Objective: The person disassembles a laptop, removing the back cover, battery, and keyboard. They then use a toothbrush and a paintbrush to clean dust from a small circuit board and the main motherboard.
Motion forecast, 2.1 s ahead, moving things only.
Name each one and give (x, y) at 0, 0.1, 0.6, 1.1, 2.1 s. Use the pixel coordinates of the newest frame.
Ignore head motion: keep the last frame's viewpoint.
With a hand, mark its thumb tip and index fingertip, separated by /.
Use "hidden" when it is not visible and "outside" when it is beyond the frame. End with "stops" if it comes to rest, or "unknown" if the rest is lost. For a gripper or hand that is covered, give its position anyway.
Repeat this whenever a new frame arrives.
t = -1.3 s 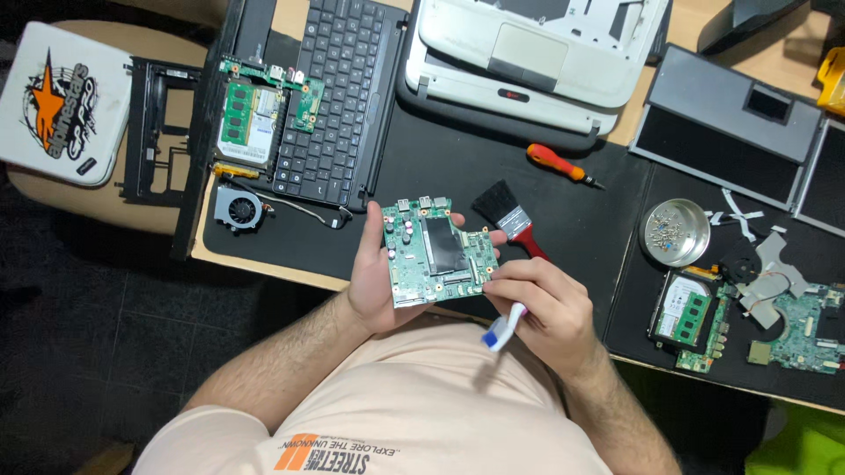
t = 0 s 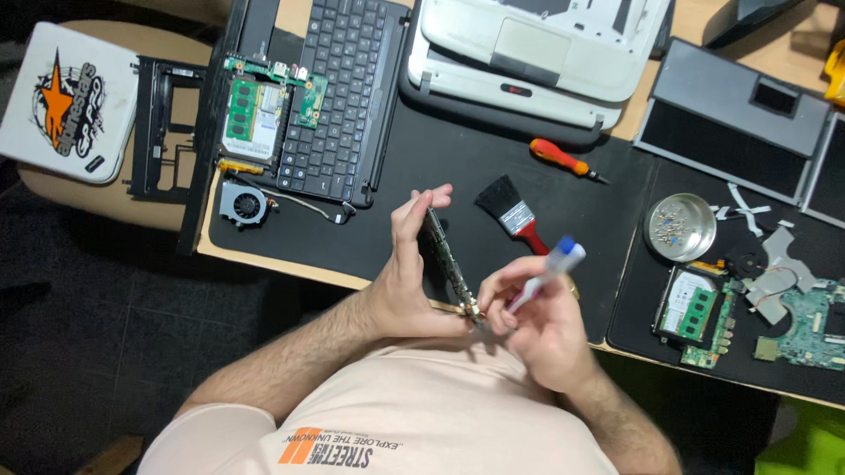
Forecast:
green laptop motherboard: (452, 265) (443, 274) (445, 284) (435, 286) (434, 282)
white toothbrush with blue bristles: (541, 280) (524, 292) (502, 288) (497, 279) (493, 275)
left hand: (483, 316)/(429, 191) (476, 322)/(419, 193) (473, 341)/(462, 251) (471, 346)/(430, 211) (470, 341)/(457, 225)
right hand: (510, 334)/(503, 276) (533, 297)/(524, 277) (500, 293)/(481, 283) (486, 281)/(472, 278) (483, 281)/(474, 277)

